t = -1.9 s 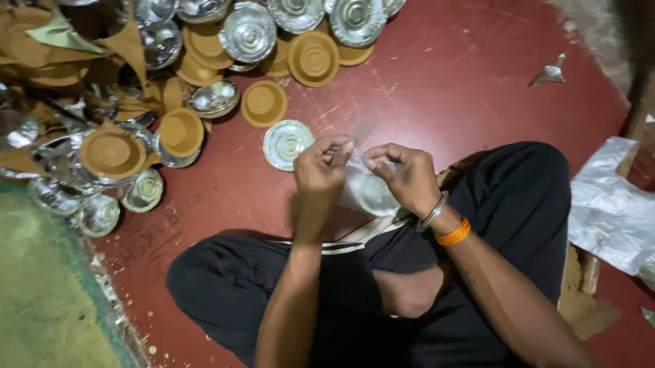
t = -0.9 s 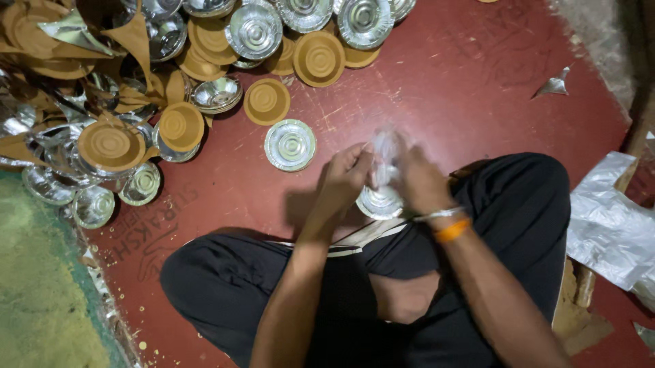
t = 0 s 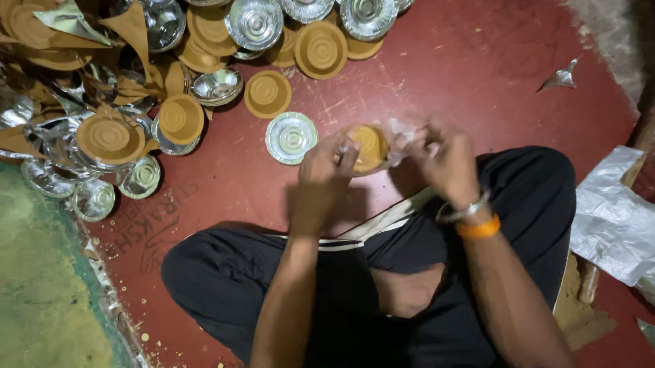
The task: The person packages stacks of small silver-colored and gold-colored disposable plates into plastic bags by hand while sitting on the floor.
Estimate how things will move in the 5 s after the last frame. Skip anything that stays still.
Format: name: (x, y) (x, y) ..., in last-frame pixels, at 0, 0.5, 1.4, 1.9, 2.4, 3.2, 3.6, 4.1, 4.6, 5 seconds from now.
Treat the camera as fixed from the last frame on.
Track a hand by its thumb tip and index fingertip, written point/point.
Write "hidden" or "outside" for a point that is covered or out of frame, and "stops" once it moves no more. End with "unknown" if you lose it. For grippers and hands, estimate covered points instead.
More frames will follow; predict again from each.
stack of plates in a clear plastic bag: (366, 149) (378, 178) (368, 157) (376, 175) (376, 190) outside hidden hidden hidden hidden
stack of silver and gold plates: (292, 138) (292, 138) (292, 138) (292, 138) (292, 138) (292, 138) (292, 138) (363, 145) (364, 133) (357, 132)
gold paper plate: (180, 119) (180, 119) (180, 119) (180, 119) (180, 119) (180, 119) (180, 119) (180, 119) (175, 121) (261, 143)
silver foil plate: (173, 142) (173, 142) (173, 142) (173, 142) (173, 142) (173, 142) (173, 142) (173, 142) (164, 149) (243, 154)
silver foil plate: (216, 86) (216, 86) (216, 86) (216, 86) (216, 86) (216, 86) (216, 86) (216, 86) (216, 86) (301, 138)
left hand: (355, 146)/(348, 137) (381, 158)/(375, 155) (329, 137)/(330, 131) (372, 154)/(362, 152) (367, 150)/(362, 148) (303, 121)/(300, 125) (278, 136)/(260, 131) (345, 142)/(336, 126) (203, 109)/(157, 121) (287, 151)/(272, 141)
right hand: (406, 149)/(405, 131) (388, 147)/(385, 151) (415, 146)/(414, 150) (381, 140)/(376, 132) (371, 173)/(372, 156) outside (624, 204)/(653, 184) (367, 132)/(376, 110) (379, 111)/(383, 102) (376, 108)/(382, 105)

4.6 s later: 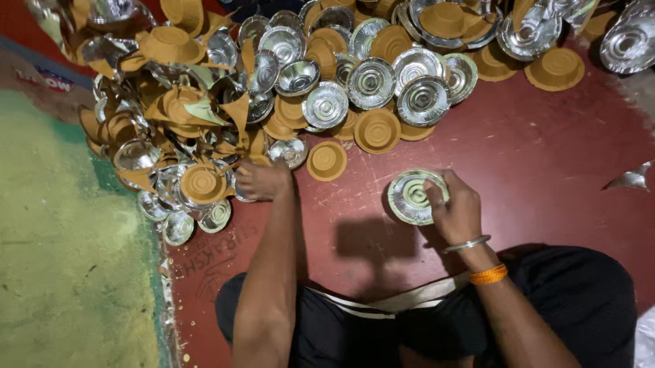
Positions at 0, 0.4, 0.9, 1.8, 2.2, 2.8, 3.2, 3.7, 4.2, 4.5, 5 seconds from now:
stack of silver and gold plates: (417, 196) (407, 194) (394, 207) (384, 210) (457, 181) (445, 206) (464, 180) (436, 231) (478, 198) (414, 164) (456, 203)
gold paper plate: (256, 166) (318, 192) (348, 213) hidden hidden hidden hidden hidden hidden hidden hidden
silver foil plate: (244, 188) (305, 200) (332, 216) hidden hidden hidden hidden hidden hidden hidden hidden
silver foil plate: (288, 152) (356, 192) (387, 221) hidden hidden hidden hidden hidden hidden hidden hidden
gold paper plate: hidden hidden hidden hidden hidden (441, 51) (462, 128) stops
left hand: (279, 159)/(243, 166) (342, 203)/(330, 192) (366, 225)/(349, 197) (370, 200)/(376, 197) (446, 104)/(445, 85) (428, 83)/(412, 54) (428, 167)/(417, 139) (384, 180)/(380, 172) (362, 173)/(352, 165) (332, 171)/(320, 159) (377, 187)/(379, 175)
right hand: (429, 183)/(434, 175) (427, 180)/(433, 177) (412, 196)/(415, 185) (425, 205)/(423, 177) (501, 153)/(516, 141) (506, 159)/(516, 154) (515, 164)/(522, 162) (462, 219)/(467, 208) (511, 191)/(524, 182) (459, 156)/(468, 146) (484, 189)/(485, 166)

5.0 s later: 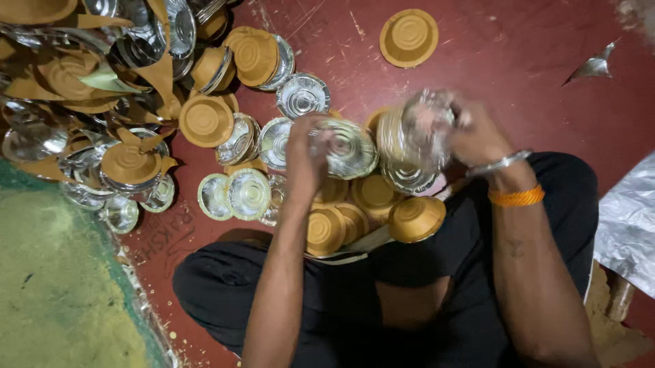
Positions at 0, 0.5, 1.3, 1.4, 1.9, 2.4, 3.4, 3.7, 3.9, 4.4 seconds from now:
stack of silver and gold plates: (418, 133) (383, 150) (388, 122) (375, 123) (341, 150) (350, 140) (340, 162) (409, 111) (413, 107) (418, 110)
gold paper plate: hidden hidden (272, 174) (272, 174) (272, 174) (272, 174) (278, 160) (303, 155) (349, 175) (330, 173)
gold paper plate: (330, 188) (330, 188) (330, 188) (330, 188) (330, 188) (330, 188) (330, 188) (330, 188) (361, 181) hidden
gold paper plate: (376, 190) (376, 190) (376, 190) (376, 190) (376, 190) (376, 190) (376, 190) (376, 190) (394, 186) (370, 179)
silver foil plate: (249, 193) (249, 193) (249, 193) (249, 193) (249, 193) (258, 215) hidden hidden hidden hidden
silver foil plate: (236, 140) (236, 140) (233, 148) (198, 157) hidden hidden hidden hidden hidden hidden
left hand: (324, 136)/(323, 122) (333, 137)/(334, 127) (218, 160)/(199, 157) (195, 169)/(180, 173) (197, 190)/(177, 201) (248, 201)/(244, 196) (289, 158)/(272, 153) (317, 166)/(296, 142) (372, 194)/(349, 157) (348, 191)/(320, 153)
right hand: (438, 116)/(437, 89) (396, 129)/(398, 113) (396, 118)/(399, 98) (379, 129)/(377, 109) (349, 142)/(359, 121) (359, 126)/(368, 106) (337, 163)/(336, 129) (409, 109)/(413, 81) (419, 108)/(425, 80) (427, 104)/(431, 81)

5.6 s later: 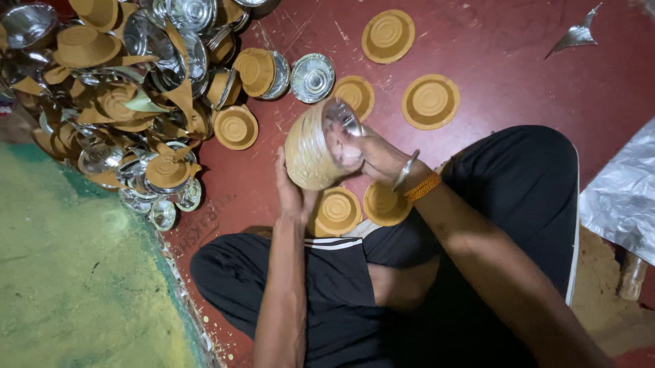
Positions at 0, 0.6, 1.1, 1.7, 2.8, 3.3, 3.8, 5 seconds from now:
stack of silver and gold plates: (322, 144) (356, 106) (357, 112) (306, 161) (385, 72) (389, 53) (375, 59) (325, 116)
gold paper plate: (337, 210) (321, 200) (331, 187) hidden hidden hidden hidden hidden
gold paper plate: (387, 202) (387, 202) (355, 185) (349, 185) hidden hidden hidden hidden
gold paper plate: (254, 72) (254, 72) (254, 72) (254, 72) (254, 72) (268, 65) (333, 148) hidden
left hand: (279, 150)/(305, 135) (334, 201)/(308, 187) (345, 200)/(317, 179) (262, 180)/(274, 159) (300, 89)/(267, 62) (297, 77)/(263, 60) (354, 164)/(322, 129) (331, 165)/(321, 149)
right hand: (339, 126)/(336, 129) (363, 93)/(357, 78) (362, 101)/(359, 84) (332, 159)/(324, 144) (398, 58)/(391, 58) (415, 47)/(406, 46) (397, 47)/(386, 42) (324, 115)/(336, 78)

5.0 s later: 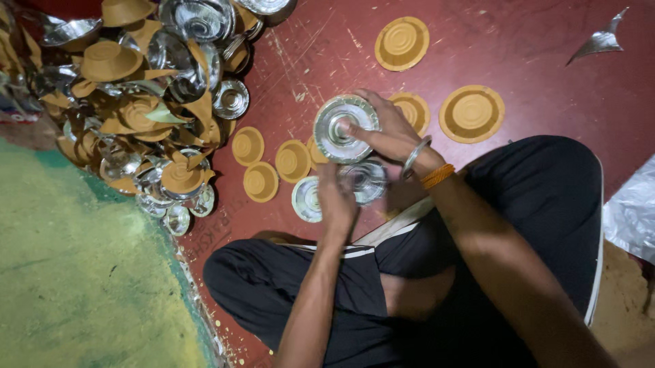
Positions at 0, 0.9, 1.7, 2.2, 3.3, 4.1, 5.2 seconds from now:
stack of silver and gold plates: (346, 130) (374, 99) (387, 89) (413, 70) (648, 24) (639, 1) (404, 180)
gold paper plate: (401, 43) (401, 43) (401, 43) (401, 43) (401, 43) (439, 46) hidden
gold paper plate: (407, 113) (407, 113) (407, 113) (407, 113) (463, 127) hidden hidden
gold paper plate: (248, 145) (248, 145) (266, 133) hidden hidden hidden hidden
gold paper plate: (293, 160) (293, 160) (293, 160) (318, 152) hidden hidden hidden
left hand: (349, 178)/(340, 162) (286, 178)/(247, 176) (287, 144)/(249, 129) (333, 169)/(315, 134) (451, 159)/(452, 103) (448, 64)/(443, 11) (326, 185)/(335, 159)
right hand: (345, 130)/(358, 92) (386, 90)/(381, 74) (398, 81)/(393, 69) (431, 64)/(424, 54) outside outside (438, 176)/(408, 157)

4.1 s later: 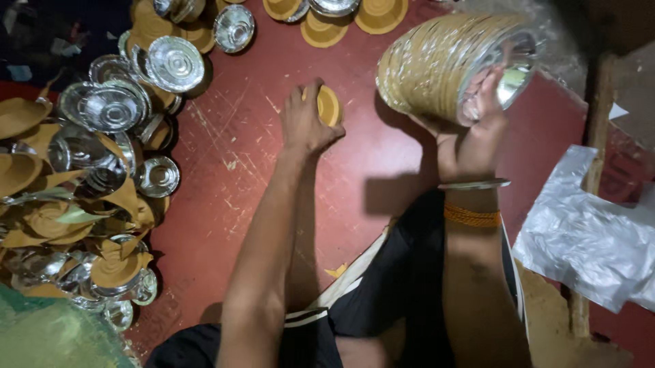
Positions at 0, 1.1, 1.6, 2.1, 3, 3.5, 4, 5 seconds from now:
stack of silver and gold plates: (455, 70) (306, 258) (274, 254) (244, 251) (173, 275) (170, 279) (166, 285) (168, 279)
short stack of silver and gold plates: hidden hidden (289, 234) (288, 204) stops
left hand: (339, 121)/(319, 77) (235, 275)/(245, 240) (321, 288)/(307, 255) (230, 275)/(216, 232) (207, 299)/(148, 258) (196, 299)/(141, 262) (188, 287)/(132, 268) (185, 289)/(129, 271)
right hand: (507, 75)/(483, 41) (329, 255)/(307, 232) (306, 207)/(325, 191) (257, 233)/(260, 207) (230, 284)/(204, 299) (223, 284)/(202, 307) (230, 292)/(182, 315) (228, 283)/(191, 285)

